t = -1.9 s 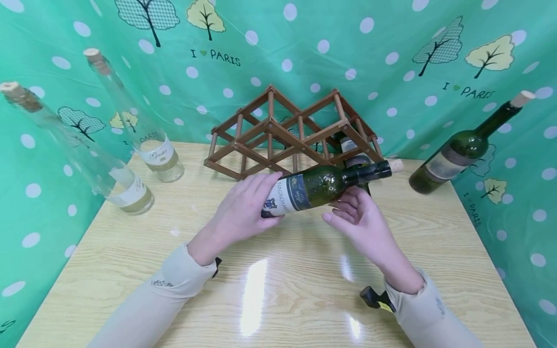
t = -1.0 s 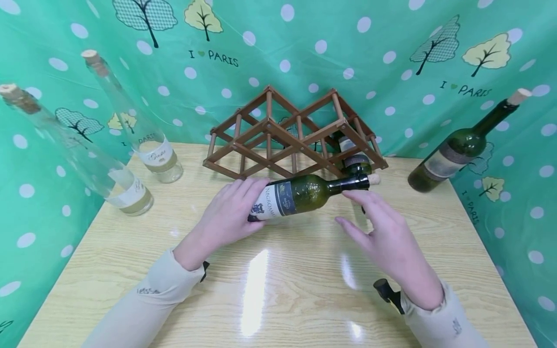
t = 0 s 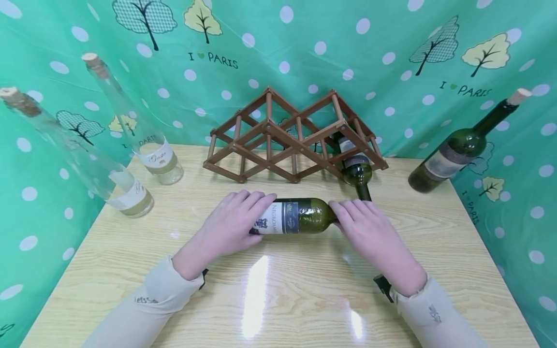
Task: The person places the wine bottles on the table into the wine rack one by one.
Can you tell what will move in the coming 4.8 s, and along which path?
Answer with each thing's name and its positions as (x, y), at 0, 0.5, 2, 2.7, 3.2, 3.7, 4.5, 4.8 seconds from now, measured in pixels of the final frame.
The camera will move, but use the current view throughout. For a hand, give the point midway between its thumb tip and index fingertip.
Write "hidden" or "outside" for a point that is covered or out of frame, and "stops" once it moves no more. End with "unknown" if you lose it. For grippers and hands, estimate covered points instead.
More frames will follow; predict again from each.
green wine bottle with white and blue label: (305, 216) (311, 218) (352, 199) (367, 189) (373, 183) (371, 181) (358, 181) (350, 178)
left hand: (266, 217) (269, 218) (252, 205) (243, 209) (239, 211) stops
right hand: (332, 215) (336, 220) (388, 221) (402, 215) (403, 214) (400, 213) (385, 216) (371, 213)

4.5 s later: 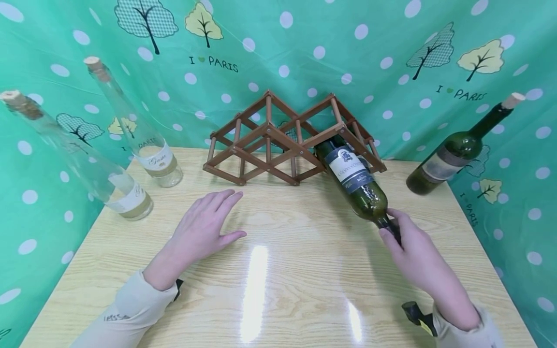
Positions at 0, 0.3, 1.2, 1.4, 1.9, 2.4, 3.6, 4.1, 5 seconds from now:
green wine bottle with white and blue label: (357, 183) (349, 179) (341, 171) (340, 170) (339, 168) (337, 165) (336, 159) (335, 156) (335, 154)
right hand: (384, 217) (370, 215) (356, 200) (354, 199) (352, 196) (350, 195) (345, 187) (343, 183) (342, 179)

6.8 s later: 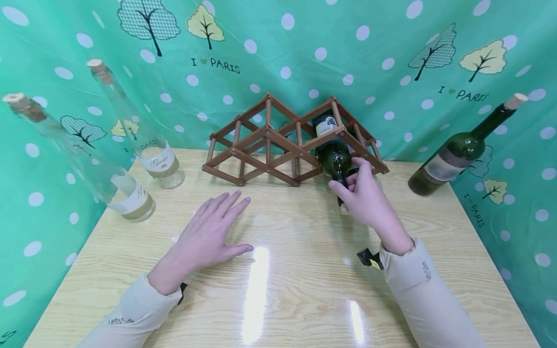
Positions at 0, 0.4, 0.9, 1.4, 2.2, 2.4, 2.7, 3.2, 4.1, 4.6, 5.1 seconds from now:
left hand: (247, 225) (247, 225) (247, 225) (247, 225) (247, 225) (248, 224) (248, 223) (250, 219) (251, 213) (253, 212) (257, 215)
right hand: (341, 168) (340, 164) (338, 164) (337, 165) (352, 162) (363, 160) (380, 160) (408, 161) (444, 163) (452, 164) (449, 163)

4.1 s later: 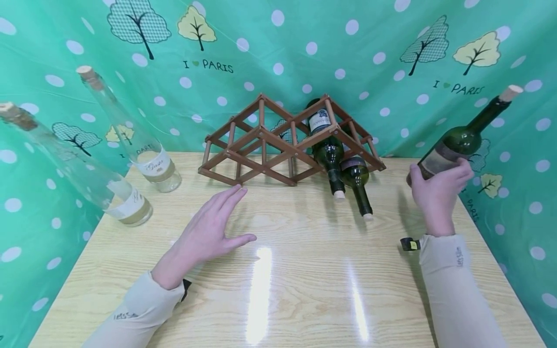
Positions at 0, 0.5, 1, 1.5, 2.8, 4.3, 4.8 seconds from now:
green wine bottle with purple-edged label: (452, 150) (451, 150) (452, 150) (452, 150) (453, 136) (429, 132) (410, 138)
left hand: (246, 214) (249, 213) (253, 216) (253, 218) (250, 210) (245, 200) (243, 198)
right hand: (440, 159) (448, 159) (446, 158) (443, 159) (443, 146) (440, 138) (430, 137)

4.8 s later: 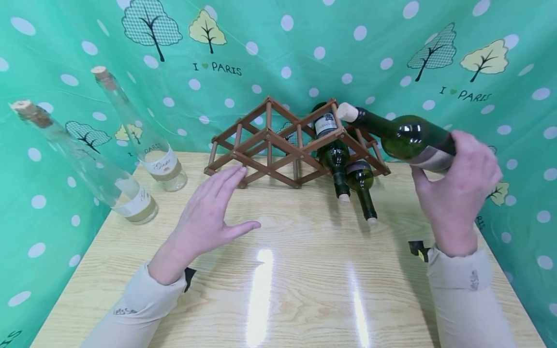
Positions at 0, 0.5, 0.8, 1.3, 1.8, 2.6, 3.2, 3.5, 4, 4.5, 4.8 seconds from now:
green wine bottle with purple-edged label: (416, 143) (396, 153) (382, 159) (360, 168) (339, 179) (311, 194) (297, 205) (292, 207) (283, 212) (269, 212) (263, 212)
left hand: (249, 198) (247, 192) (248, 190) (254, 192) (262, 196) (272, 204) (266, 207) (258, 207) (246, 216) (232, 219) (227, 222)
right hand: (437, 142) (419, 148) (405, 152) (383, 161) (362, 173) (334, 191) (324, 200) (321, 202) (312, 209) (310, 211) (320, 205)

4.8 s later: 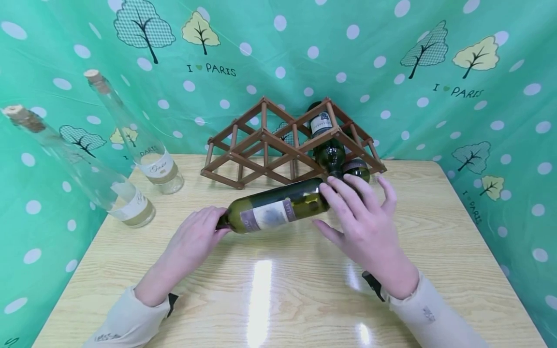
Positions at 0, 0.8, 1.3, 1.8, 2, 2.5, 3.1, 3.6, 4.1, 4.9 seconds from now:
green wine bottle with purple-edged label: (260, 212) (254, 209) (261, 210) (266, 208) (269, 208) (273, 207) (282, 208) (287, 207) (293, 204) (297, 194)
left hand: (224, 223) (220, 229) (230, 234) (239, 240) (245, 244) (253, 245) (267, 249) (278, 250) (291, 248) (299, 237)
right hand: (315, 204) (363, 185) (381, 180) (396, 177) (397, 176) (403, 174) (402, 174) (402, 184) unknown

